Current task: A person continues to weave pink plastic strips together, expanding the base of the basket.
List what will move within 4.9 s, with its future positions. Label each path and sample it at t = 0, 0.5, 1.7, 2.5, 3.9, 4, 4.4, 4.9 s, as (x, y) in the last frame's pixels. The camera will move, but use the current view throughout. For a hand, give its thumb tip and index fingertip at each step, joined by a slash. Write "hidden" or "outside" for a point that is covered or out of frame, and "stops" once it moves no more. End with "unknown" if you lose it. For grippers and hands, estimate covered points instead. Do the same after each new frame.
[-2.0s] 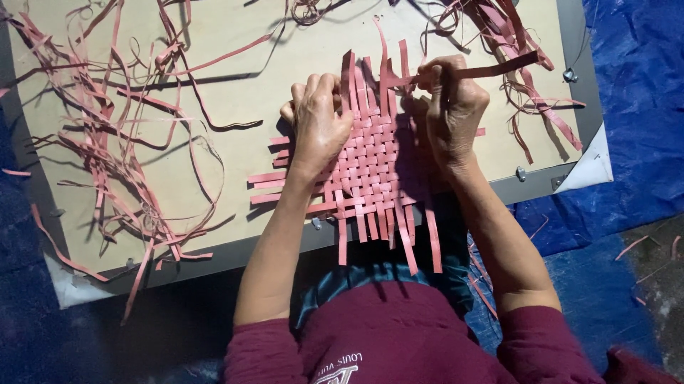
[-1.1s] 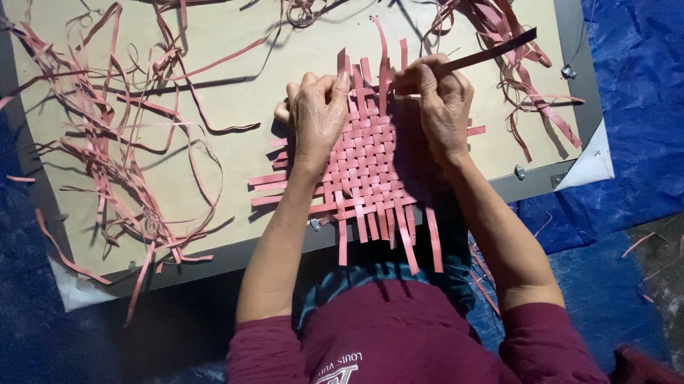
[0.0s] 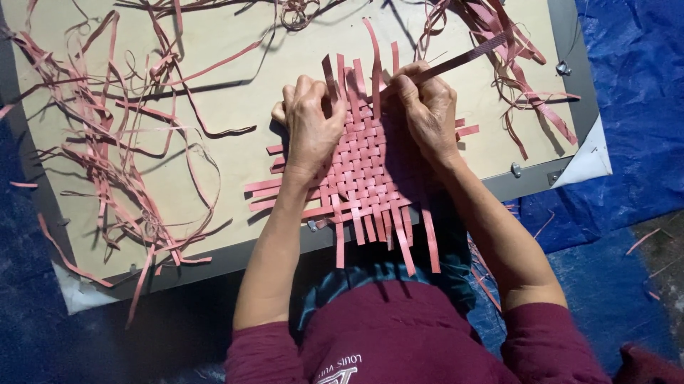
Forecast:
woven pink basket base: (360, 162) (361, 166) (361, 170) (360, 172) (361, 173) (362, 173) stops
long pink plastic strip: (433, 73) (427, 72) (394, 68) (416, 82) (403, 95) (402, 97) (396, 119) (393, 128)
left hand: (337, 101)/(330, 106) (337, 106)/(329, 111) (338, 112)/(341, 112) (326, 114)/(321, 98) (348, 125)/(336, 121) (356, 137)/(335, 125) (355, 145)/(334, 135) (363, 144)/(334, 140)
right hand: (398, 74)/(392, 85) (396, 78)/(392, 94) (383, 95)/(385, 93) (388, 85)/(389, 88) (378, 93)/(381, 97) (383, 99)/(383, 100) (390, 120)/(385, 121) (386, 127)/(390, 127)

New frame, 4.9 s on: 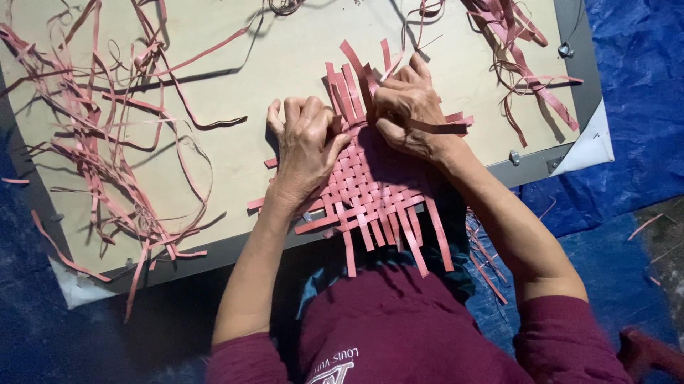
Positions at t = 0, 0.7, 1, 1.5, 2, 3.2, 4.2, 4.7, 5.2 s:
woven pink basket base: (360, 171) (364, 169) (364, 168) (366, 170) (368, 171) (328, 132) stops
long pink plastic strip: (390, 117) (392, 115) (398, 110) (399, 114) (397, 116) (347, 69) (349, 75) (349, 74) (352, 70)
left hand: (359, 135)/(329, 132) (360, 132)/(354, 103) (370, 140)/(363, 114) (370, 141)/(365, 121) (373, 143)/(366, 123) (317, 80)/(332, 68) (332, 59)/(327, 56) (331, 62)/(321, 57) (348, 75)/(350, 73)
right hand: (383, 117)/(387, 116) (386, 117)/(389, 115) (434, 68)/(438, 40) (403, 141)/(392, 117) (395, 144)/(391, 108) (399, 68)/(395, 68) (376, 68)/(353, 19) (366, 69)/(347, 49) (360, 87)/(349, 80)

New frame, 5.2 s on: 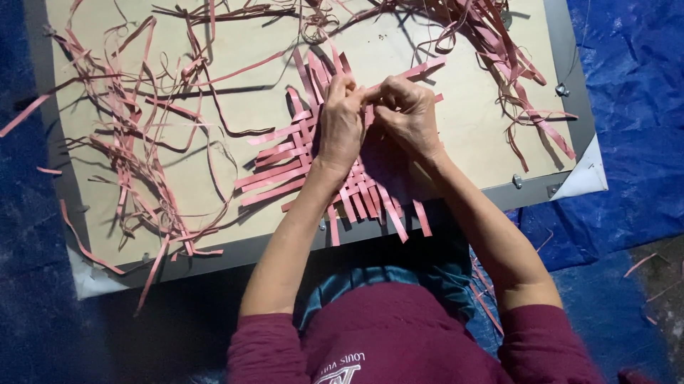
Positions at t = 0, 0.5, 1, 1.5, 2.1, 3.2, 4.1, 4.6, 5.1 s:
woven pink basket base: (345, 147) (349, 145) (346, 155) (344, 156) (342, 158) stops
long pink plastic strip: (370, 94) (375, 90) (364, 100) (361, 100) (361, 104) stops
left hand: (365, 98)/(367, 97) (348, 101)/(361, 87) (361, 117)/(348, 98) (357, 119)/(340, 106) (359, 120)/(341, 108) (356, 114)/(351, 109) (354, 119)/(366, 118) (367, 115)/(356, 97) (362, 110)/(352, 100)
right hand: (376, 109)/(368, 101) (446, 74)/(441, 49) (434, 55)/(443, 46) (411, 73)/(406, 47) (410, 73)/(409, 54) (383, 157)/(379, 136) (385, 151)/(376, 131) (382, 163)/(377, 135) (408, 91)/(407, 71)

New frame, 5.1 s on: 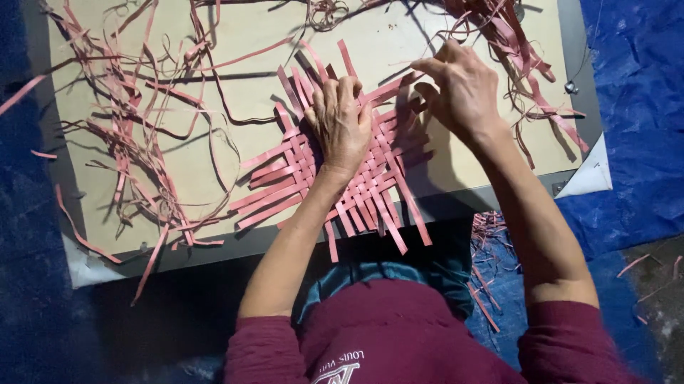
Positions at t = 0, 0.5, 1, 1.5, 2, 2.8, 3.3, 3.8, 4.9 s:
woven pink basket base: (343, 156) (343, 157) (342, 157) (343, 160) (342, 163) (339, 174) (344, 167) stops
long pink plastic strip: (368, 99) (368, 96) (369, 98) (372, 108) (372, 110) (370, 123) (374, 117) stops
left hand: (368, 104)/(358, 93) (364, 105)/(359, 92) (368, 108)/(360, 94) (368, 113)/(361, 97) (368, 105)/(359, 100) (366, 116)/(358, 113) (365, 122)/(370, 118) (367, 124)/(377, 120) (374, 116)/(374, 118)
right hand: (415, 86)/(414, 65) (405, 66)/(404, 65) (379, 106)/(370, 96) (388, 123)/(388, 125) (379, 124)/(383, 134) (371, 137)/(378, 144) (377, 135)/(383, 138) (438, 121)/(430, 98) (414, 125)/(414, 124)

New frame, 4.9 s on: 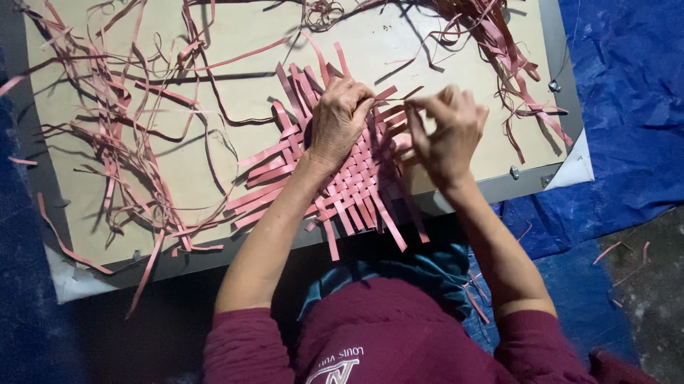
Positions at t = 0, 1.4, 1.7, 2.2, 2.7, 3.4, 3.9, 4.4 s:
left hand: (371, 102)/(371, 104) (371, 96)/(368, 100) (373, 95)/(366, 101) (368, 116)/(376, 105) (373, 116)/(382, 102) (371, 120)/(384, 113) (376, 132)/(390, 120) (392, 154)/(387, 125)
right hand: (411, 109)/(411, 109) (394, 107)/(403, 119) (371, 101)/(386, 120) (416, 122)/(419, 113) (400, 146)/(400, 134) (381, 160)/(382, 130) (383, 162)/(386, 125) (434, 153)/(437, 122)

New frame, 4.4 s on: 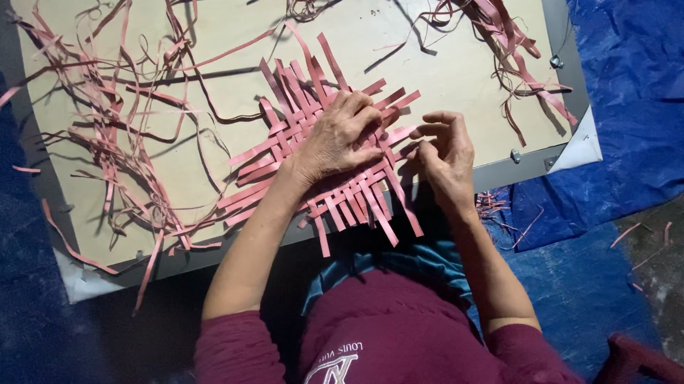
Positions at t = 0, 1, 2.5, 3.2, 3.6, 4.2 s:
woven pink basket base: (335, 150) (320, 151) (340, 151) stops
left hand: (384, 150)/(377, 121) (366, 130)/(370, 130) (389, 117)/(374, 110) (383, 123)/(376, 108) (387, 102)/(376, 104) (386, 102)/(377, 105)
right hand: (425, 147)/(426, 116) (374, 154)/(368, 144) (395, 128)/(395, 130) (435, 116)/(429, 90) (396, 106)/(393, 95) (394, 120)/(392, 113)

